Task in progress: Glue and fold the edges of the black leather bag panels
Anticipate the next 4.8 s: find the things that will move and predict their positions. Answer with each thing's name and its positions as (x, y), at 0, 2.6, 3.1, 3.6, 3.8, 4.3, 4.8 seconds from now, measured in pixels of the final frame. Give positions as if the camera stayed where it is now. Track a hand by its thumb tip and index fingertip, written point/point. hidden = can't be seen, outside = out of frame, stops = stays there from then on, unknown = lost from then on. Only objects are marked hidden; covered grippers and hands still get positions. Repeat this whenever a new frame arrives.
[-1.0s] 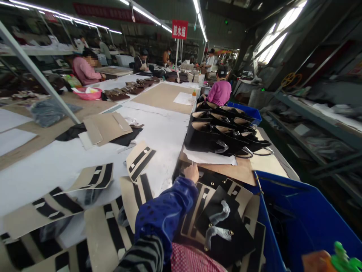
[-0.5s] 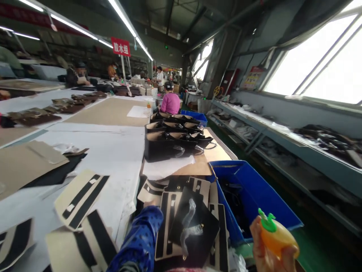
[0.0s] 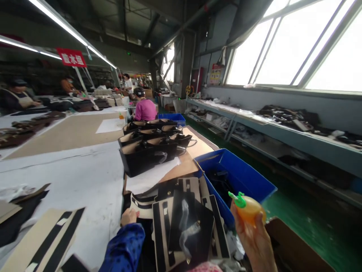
orange glue bottle with green nozzle: (249, 209) (212, 192) (211, 182) (203, 195) (202, 201) (203, 208) (201, 195)
beige bag panel with black stripes: hidden hidden (178, 199) (189, 202) (189, 201) (182, 194) (176, 195)
right hand: (258, 211)/(245, 201) (215, 190)/(211, 184) (216, 186)/(217, 167) (197, 210)/(217, 179) (193, 217)/(217, 185) (194, 214)/(220, 182) (189, 211)/(215, 184)

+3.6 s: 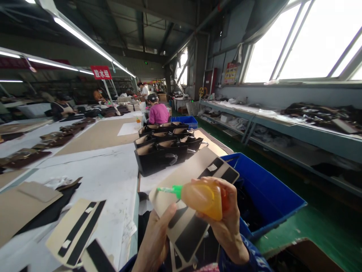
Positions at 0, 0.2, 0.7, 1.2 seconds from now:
orange glue bottle with green nozzle: (201, 198) (199, 204) (198, 210) (198, 198)
beige bag panel with black stripes: (191, 204) (191, 203) (185, 195) (180, 196)
left hand: (179, 201)/(176, 189) (179, 201)/(178, 190) (177, 200)/(172, 187) (170, 197)/(162, 186)
right hand: (194, 212)/(217, 183) (189, 218)/(214, 189) (190, 215)/(216, 187) (186, 212)/(212, 188)

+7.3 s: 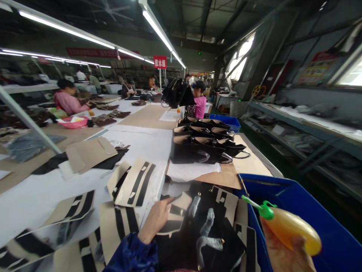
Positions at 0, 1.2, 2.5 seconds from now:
orange glue bottle with green nozzle: (290, 229) (241, 223) (248, 226)
beige bag panel with black stripes: (176, 214) (224, 207) (216, 204)
left hand: (175, 204)/(174, 200) (209, 202)/(205, 183) (202, 196)/(194, 179)
right hand: (290, 224)/(282, 211) (230, 227)/(266, 210) (233, 221)/(287, 217)

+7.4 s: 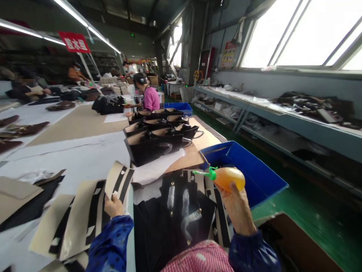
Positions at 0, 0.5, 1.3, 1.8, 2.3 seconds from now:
orange glue bottle with green nozzle: (228, 178) (229, 181) (227, 178) (211, 184) (173, 234)
left hand: (116, 191)/(111, 192) (124, 202)/(118, 203) (133, 199)/(129, 199) (171, 210)/(168, 204) (180, 237)/(169, 225)
right hand: (232, 179)/(231, 169) (232, 180)/(232, 172) (231, 177)/(229, 171) (217, 178)/(208, 179) (176, 218)/(168, 230)

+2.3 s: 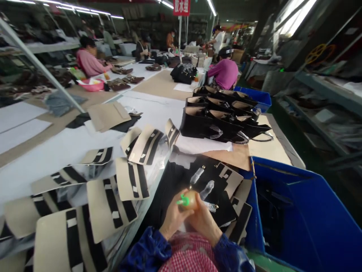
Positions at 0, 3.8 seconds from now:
orange glue bottle with green nozzle: (188, 201) (148, 178)
plain black leather piece: (169, 189) (157, 218)
right hand: (197, 193)/(186, 195) (162, 226)/(163, 225)

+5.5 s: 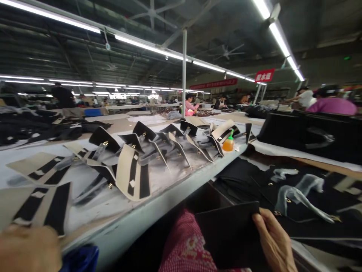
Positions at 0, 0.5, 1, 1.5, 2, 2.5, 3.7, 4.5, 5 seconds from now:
plain black leather piece: (231, 236) (231, 235) (233, 258) (222, 250) outside (200, 265) (212, 233) (212, 227) (213, 238)
beige bag panel with black stripes: hidden hidden (219, 222) (219, 230) (219, 238) (216, 242) (205, 217) (206, 216) (206, 226)
right hand: (254, 214)/(251, 216) (266, 234)/(246, 227) (240, 232)/(234, 236) (222, 232)/(214, 220) (202, 237)/(201, 230) (195, 245)/(194, 236) (210, 208)/(206, 204) (208, 203)/(208, 206) (210, 208)/(204, 203)

